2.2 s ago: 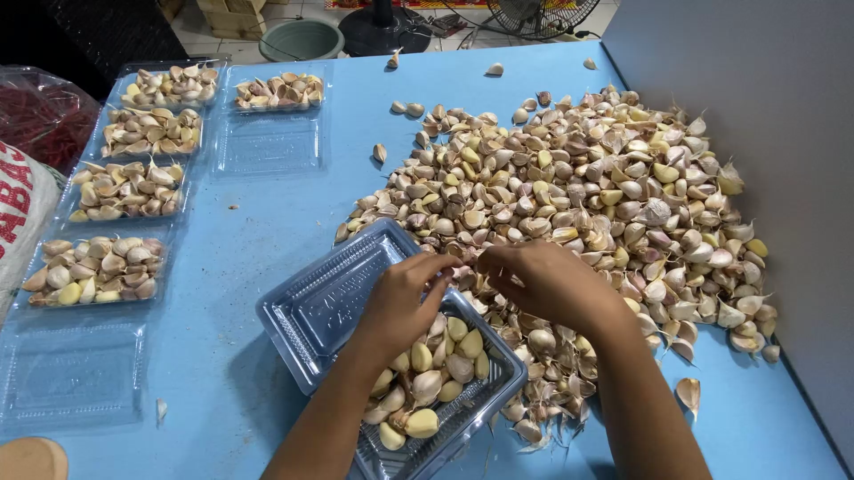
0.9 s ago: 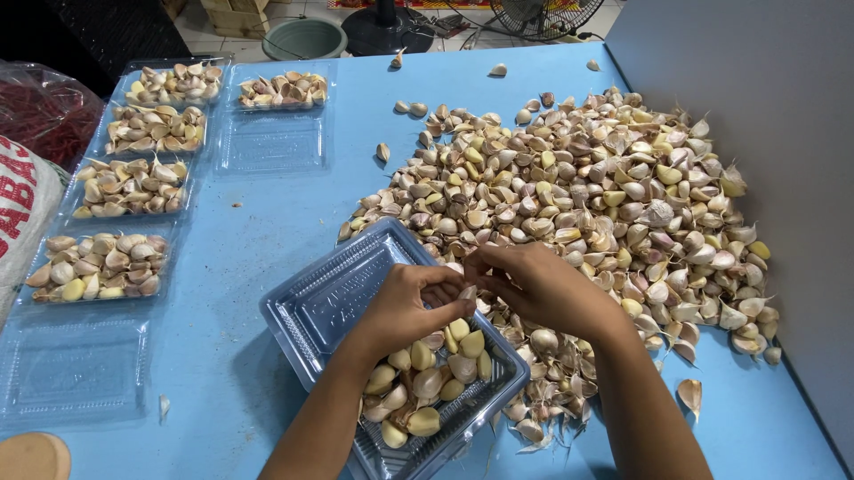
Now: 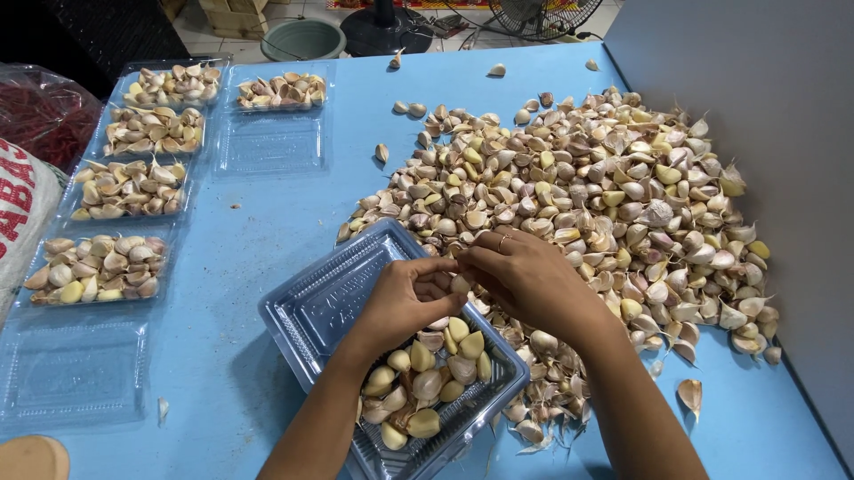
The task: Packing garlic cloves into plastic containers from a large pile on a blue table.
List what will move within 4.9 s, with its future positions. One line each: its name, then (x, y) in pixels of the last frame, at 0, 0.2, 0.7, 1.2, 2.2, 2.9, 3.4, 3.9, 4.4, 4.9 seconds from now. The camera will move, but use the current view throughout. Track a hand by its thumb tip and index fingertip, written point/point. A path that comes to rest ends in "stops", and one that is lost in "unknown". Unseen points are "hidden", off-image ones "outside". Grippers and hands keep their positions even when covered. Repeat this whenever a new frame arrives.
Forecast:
pale garlic clove: (460, 284) (458, 282) (458, 329) hidden hidden hidden hidden hidden hidden hidden
whitish garlic clove with papery skin: hidden hidden hidden hidden hidden (474, 282) (464, 281) (465, 284) (462, 296) hidden
left hand: (473, 302)/(467, 270) (462, 293)/(466, 273) (472, 313)/(463, 341) (468, 289)/(466, 306) (460, 299)/(466, 295) (462, 291)/(475, 254) (464, 293)/(462, 274) (465, 293)/(457, 278) (461, 288)/(474, 279) (470, 305)/(462, 327)
right hand: (472, 278)/(471, 272) (474, 279)/(476, 271) (557, 238)/(545, 212) (519, 260)/(505, 242) (498, 258)/(495, 252) (490, 282)/(479, 270) (482, 286)/(475, 275) (487, 285)/(481, 277) (493, 286)/(495, 275) (570, 262)/(560, 229)

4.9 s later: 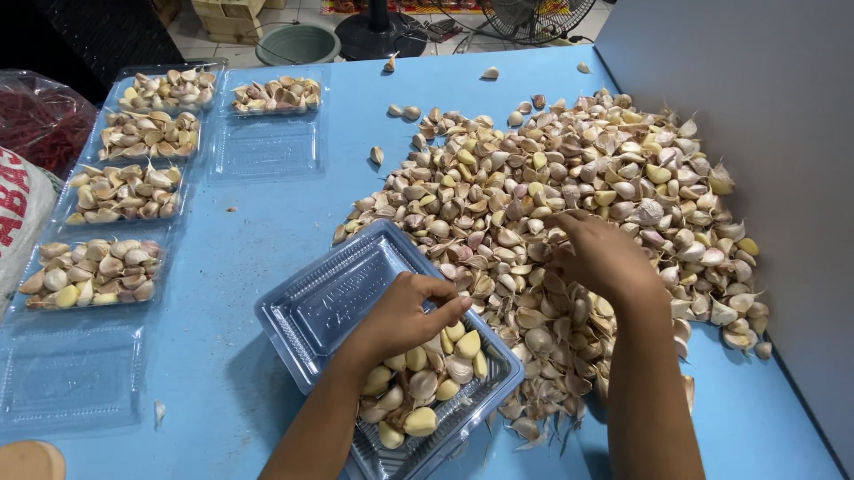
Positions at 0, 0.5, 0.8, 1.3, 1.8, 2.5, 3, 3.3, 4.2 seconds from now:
left hand: (465, 303)/(458, 325) (471, 299)/(479, 294) (453, 283)/(478, 292) (452, 282)/(477, 283) (452, 283)/(475, 291) (456, 284)/(468, 297) (459, 285)/(467, 303) (459, 285)/(463, 307) (443, 281)/(470, 278)
right hand: (564, 261)/(554, 229) (518, 287)/(507, 266) (487, 317)/(460, 268) (520, 257)/(515, 247) (530, 205)/(520, 181) (515, 201)/(501, 192) (446, 188)/(433, 170) (444, 199)/(442, 191) (514, 278)/(494, 262)

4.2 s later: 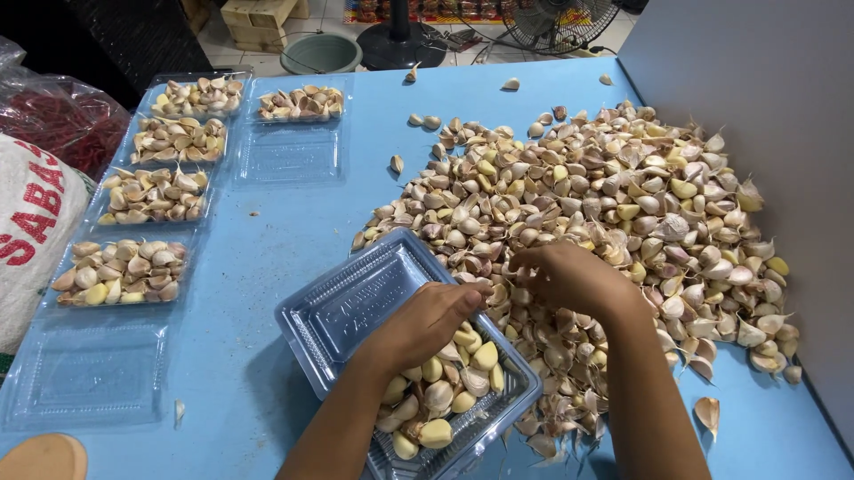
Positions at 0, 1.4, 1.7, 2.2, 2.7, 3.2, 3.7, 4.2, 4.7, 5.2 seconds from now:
left hand: (463, 293)/(489, 290) (467, 293)/(489, 278) (476, 289)/(500, 280) (478, 291)/(500, 287) (475, 288)/(496, 289) (474, 290)/(496, 295) (469, 291)/(493, 293) (470, 292)/(495, 293) (495, 327)/(493, 289) (480, 294)/(473, 311)
right hand: (534, 291)/(513, 274) (509, 314)/(496, 301) (506, 310)/(501, 303) (503, 311)/(489, 294) (507, 304)/(509, 310) (544, 273)/(530, 250) (555, 267)/(538, 242) (563, 267)/(539, 219) (486, 330)/(509, 319) (494, 319)/(516, 323)

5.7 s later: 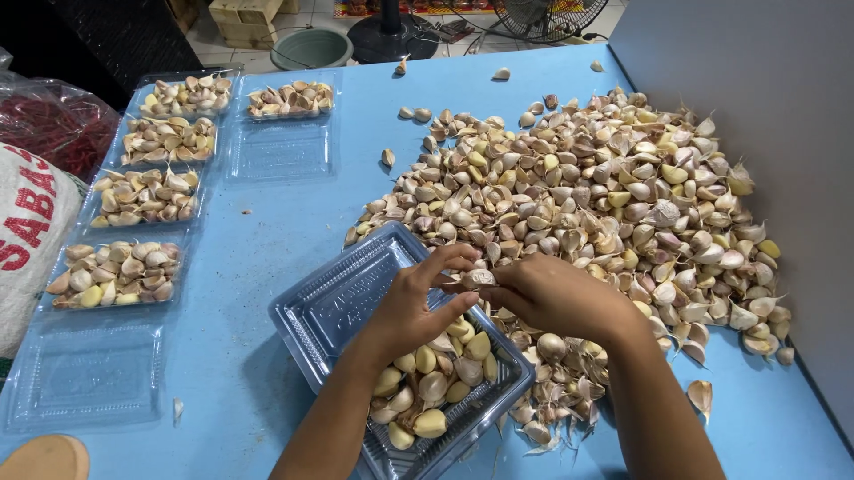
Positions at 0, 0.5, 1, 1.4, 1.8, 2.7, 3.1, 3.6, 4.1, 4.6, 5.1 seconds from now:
garlic clove with loose pinkish skin: (479, 277) (468, 276) (473, 281) (472, 282) (468, 284) (462, 285) (458, 285) (461, 281) (464, 277) stops
left hand: (475, 295)/(476, 258) (462, 278)/(471, 262) (472, 285)/(477, 267) (474, 286)/(477, 268) (473, 287)/(478, 268) (476, 293)/(474, 271) (475, 291)/(474, 272) (467, 301)/(467, 281) (474, 297)/(467, 283) (469, 288)/(468, 259) (467, 284)/(467, 262)
right hand: (489, 300)/(509, 312) (519, 275)/(513, 276) (492, 285)/(497, 280) (487, 291)/(494, 286) (486, 296)/(489, 285) (487, 296)/(490, 284) (479, 295)/(483, 285) (458, 306)/(466, 296) (468, 303)/(471, 293) (489, 270)/(484, 265) (481, 281)/(489, 276)

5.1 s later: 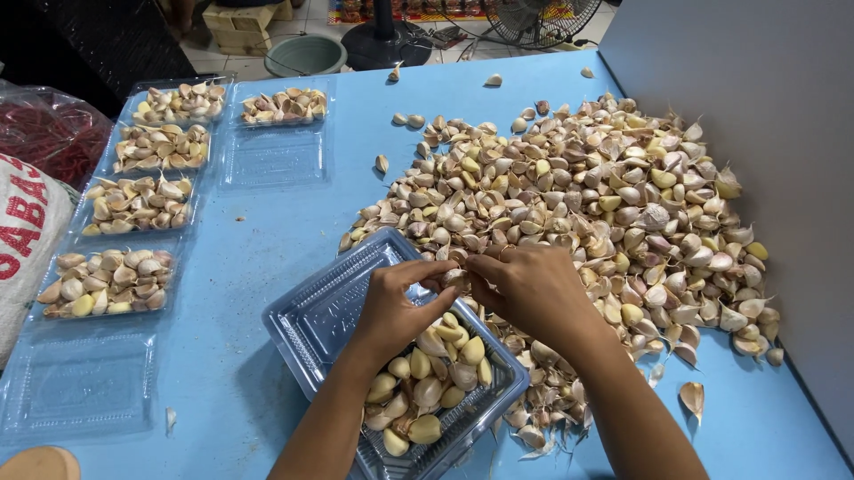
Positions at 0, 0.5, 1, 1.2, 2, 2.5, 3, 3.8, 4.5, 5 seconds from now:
right hand: (474, 285)/(482, 281) (474, 299)/(478, 296) (475, 299)/(469, 287) (472, 293)/(475, 289) (469, 291)/(477, 288) (462, 294)/(474, 294) (464, 299)/(468, 277) (463, 292)/(463, 286) (467, 294)/(470, 291) (475, 305)/(471, 292)

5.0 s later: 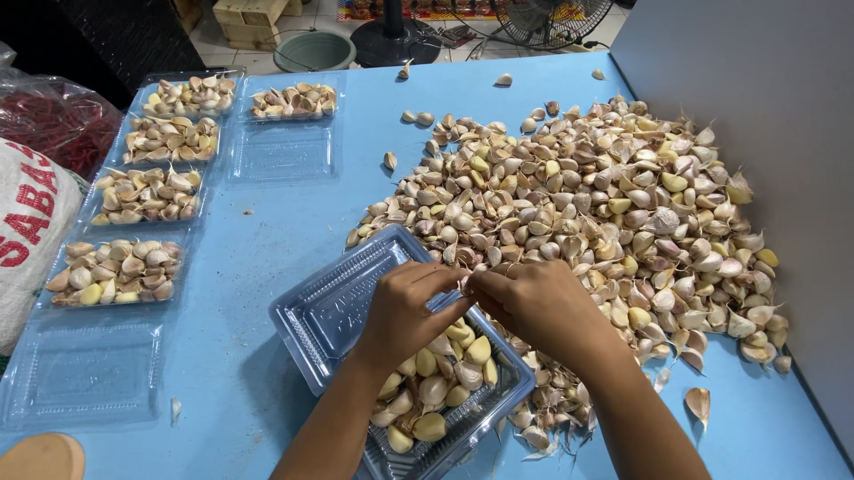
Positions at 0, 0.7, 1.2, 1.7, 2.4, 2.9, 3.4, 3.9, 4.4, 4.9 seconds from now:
right hand: (483, 304)/(479, 291) (488, 297)/(485, 291) (490, 280)/(495, 274) (482, 289)/(484, 283) (488, 280)/(496, 276) (491, 289)/(484, 286) (483, 288)/(477, 281) (481, 283)/(473, 273) (487, 294)/(477, 282) (490, 282)/(498, 277)

